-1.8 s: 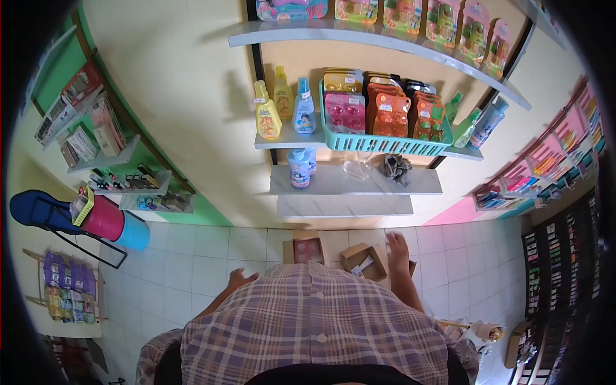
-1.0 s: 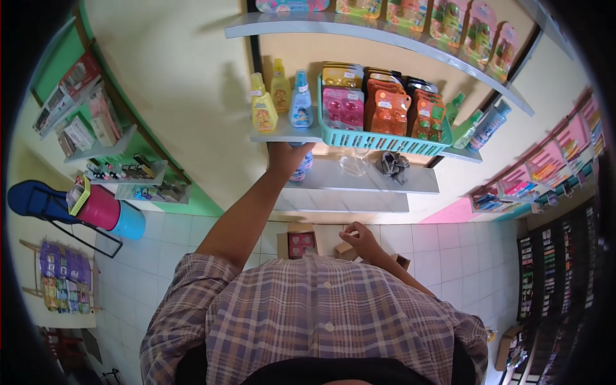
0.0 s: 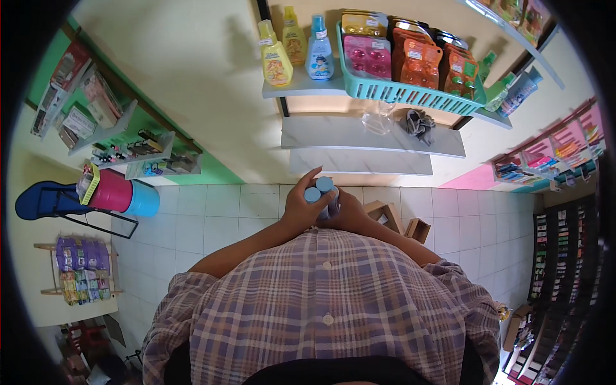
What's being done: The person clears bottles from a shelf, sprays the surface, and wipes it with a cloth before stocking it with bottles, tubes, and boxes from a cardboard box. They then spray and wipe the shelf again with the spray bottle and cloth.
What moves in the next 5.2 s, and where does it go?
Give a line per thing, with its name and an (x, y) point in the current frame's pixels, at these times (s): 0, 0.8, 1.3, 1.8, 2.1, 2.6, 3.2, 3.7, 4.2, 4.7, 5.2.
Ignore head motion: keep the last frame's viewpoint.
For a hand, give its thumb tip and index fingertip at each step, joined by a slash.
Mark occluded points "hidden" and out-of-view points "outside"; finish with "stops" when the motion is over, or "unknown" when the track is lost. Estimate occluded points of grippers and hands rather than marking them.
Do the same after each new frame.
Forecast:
blue shampoo bottle: (318, 204) (299, 166) (307, 162) stops
blue shampoo bottle: (329, 194) (351, 171) (349, 160) stops
clear spray bottle: (378, 117) (378, 117) (378, 117) (378, 117) (378, 117) (378, 117) (364, 150) (275, 201) (299, 173) (307, 176) (338, 181)
gray cloth: (419, 124) (419, 124) (419, 124) (419, 124) (419, 124) (419, 124) (416, 128) (411, 134) (437, 143) (438, 145) (468, 159)
left hand: (333, 194)/(324, 174) (311, 165)/(301, 161) (314, 152)/(304, 141) (316, 148)/(309, 135) (305, 184)/(292, 169) (398, 116)/(381, 101) (363, 131)/(360, 123) (270, 180)/(275, 164) (284, 139)/(287, 134) (288, 136)/(295, 144) (311, 145)/(326, 148)
right hand: (318, 224)/(324, 193) (340, 181)/(344, 165) (340, 158)/(353, 151) (343, 162)/(359, 153) (362, 172)/(374, 166) (416, 138)/(416, 120) (409, 142)/(412, 129) (405, 141)/(408, 132) (431, 151)/(433, 137) (432, 154)/(434, 140) (463, 163)/(466, 152)

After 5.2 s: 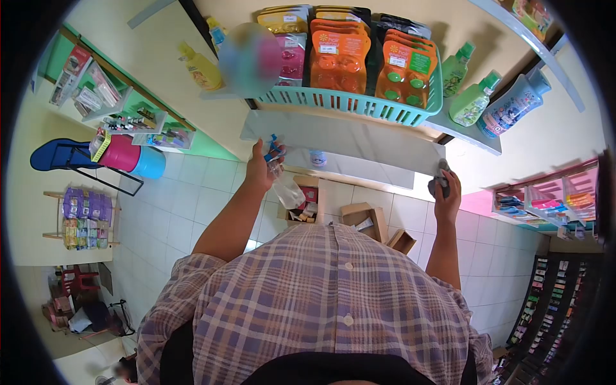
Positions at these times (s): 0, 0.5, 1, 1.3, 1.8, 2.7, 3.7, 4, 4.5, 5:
clear spray bottle: (283, 178) (299, 183) (316, 186) (353, 196) (379, 199) (283, 215) (210, 232) (202, 234) (199, 234) (201, 239)
gray cloth: (440, 181) (424, 233) (413, 243) (408, 249) (414, 261) (429, 157) (284, 128) (244, 129) (396, 149) (382, 143)
left hand: (260, 140)/(276, 145) (278, 139)/(295, 149) (309, 146)/(317, 152) (363, 161)/(362, 157) (400, 169)/(399, 165) (287, 198)/(294, 193) (197, 213)/(204, 211) (186, 219)/(192, 218) (187, 218)/(193, 216) (193, 220)/(199, 220)
right hand: (436, 184)/(443, 172) (425, 233)/(426, 228) (415, 241)/(416, 236) (410, 249)/(411, 244) (414, 260)/(416, 256) (419, 159)/(431, 149) (281, 134)/(296, 116) (246, 136)/(245, 119) (391, 151)/(410, 142) (380, 142)/(394, 140)

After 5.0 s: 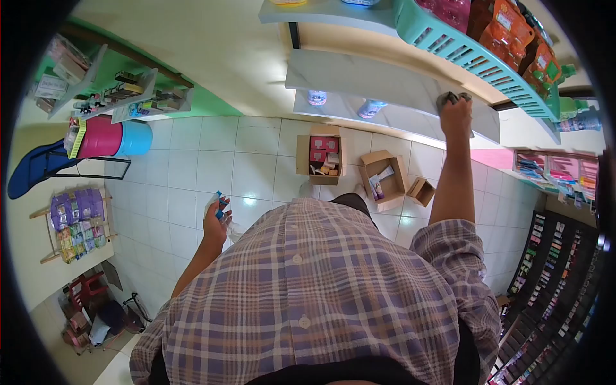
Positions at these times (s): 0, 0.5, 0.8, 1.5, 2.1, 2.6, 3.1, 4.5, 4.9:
clear spray bottle: (228, 221) (230, 215) (230, 215) (245, 199) (226, 216) (230, 215) (222, 226) hidden hidden
gray cloth: (451, 102) (343, 79) (444, 107) (335, 74) (463, 112) (382, 96) (372, 91) (360, 71) (466, 113)
left hand: (216, 201)/(222, 198) (219, 194)/(224, 190) (226, 200)/(228, 198) (243, 182)/(245, 182) (224, 208)/(227, 208) (228, 206)/(230, 202) (220, 219)/(225, 218) unknown
right hand: (448, 100)/(458, 100) (327, 89)/(328, 65) (430, 102)/(435, 84) (310, 86)/(309, 63) (457, 105)/(465, 103) (393, 66)/(404, 66) (375, 69)/(388, 70) (357, 80)/(359, 58) (463, 113)/(477, 99)

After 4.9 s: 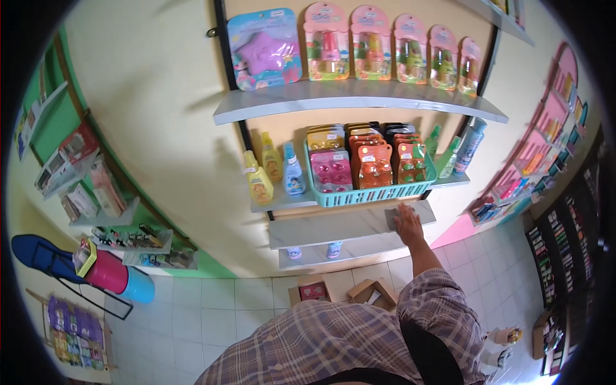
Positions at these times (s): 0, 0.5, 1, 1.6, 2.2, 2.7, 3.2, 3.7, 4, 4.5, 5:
blue shampoo bottle: (334, 249) (334, 249) (334, 249) (334, 249) (334, 249) (334, 249) (334, 249) (334, 249) (332, 249) (375, 270) (495, 209)
clear spray bottle: hidden hidden (240, 328) (229, 338) (353, 279) (374, 244) stops
gray cloth: (397, 218) (387, 210) (299, 231) (363, 210) (410, 209) (423, 211) (396, 214) (410, 208) (415, 209) stops
right hand: (394, 220)/(400, 204) (376, 206)/(401, 205) (305, 236)/(306, 218) (354, 215)/(373, 205) (412, 215)/(413, 207) (430, 213)/(429, 206) (400, 226)/(400, 211) (415, 209)/(416, 198) (410, 222)/(414, 216) (377, 285)/(376, 269) (489, 217)/(495, 206)

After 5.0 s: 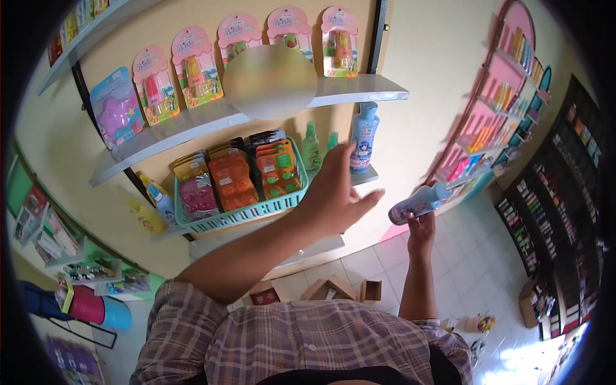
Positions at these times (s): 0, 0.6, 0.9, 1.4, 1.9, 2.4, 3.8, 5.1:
blue shampoo bottle: (223, 268) (223, 268) (223, 268) (223, 268) (223, 268) (223, 268) hidden (72, 138)
blue shampoo bottle: (417, 204) (422, 148) (415, 128) (441, 47) (386, 40) (383, 38) stops
left hand: (381, 196)/(352, 152) (378, 129)/(359, 119) (378, 132)/(358, 121) (381, 156)/(349, 121) (370, 223)/(345, 189) (312, 278)/(294, 272) (232, 258)/(215, 249) (64, 118)/(74, 133)
right hand: (406, 215)/(415, 201) (418, 158)/(422, 141) (413, 137)/(417, 119) (447, 53)/(439, 38) (391, 40)/(384, 30) (389, 57)/(385, 47) (380, 68)/(381, 62) (290, 249)/(286, 237)

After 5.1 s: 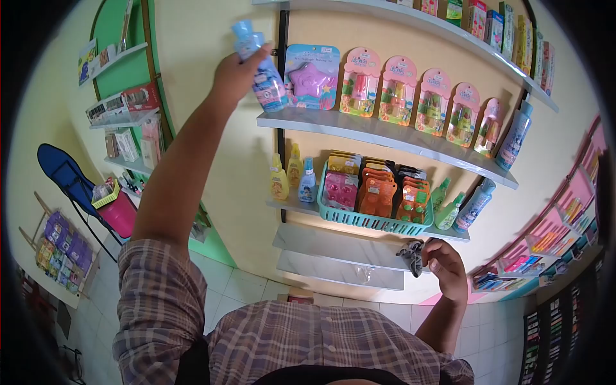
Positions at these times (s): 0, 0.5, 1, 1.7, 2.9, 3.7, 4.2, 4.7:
blue shampoo bottle: (262, 69) (280, 70) stops
pink carded lip balm pack: (432, 102) (432, 102) (432, 102) (432, 102) (436, 100) (446, 103) (444, 103) (448, 106)
left hand: (268, 47)/(257, 67) (287, 83)/(284, 76) (280, 90)/(278, 85) (312, 112)/(306, 96) (443, 121)/(425, 115) (451, 125)/(434, 121) (452, 124)/(431, 114) (428, 103)/(402, 101)
right hand: (430, 261)/(427, 252) (448, 280)/(442, 274) (411, 261)/(406, 247) (429, 291)/(418, 286) (469, 128)/(478, 133) stops

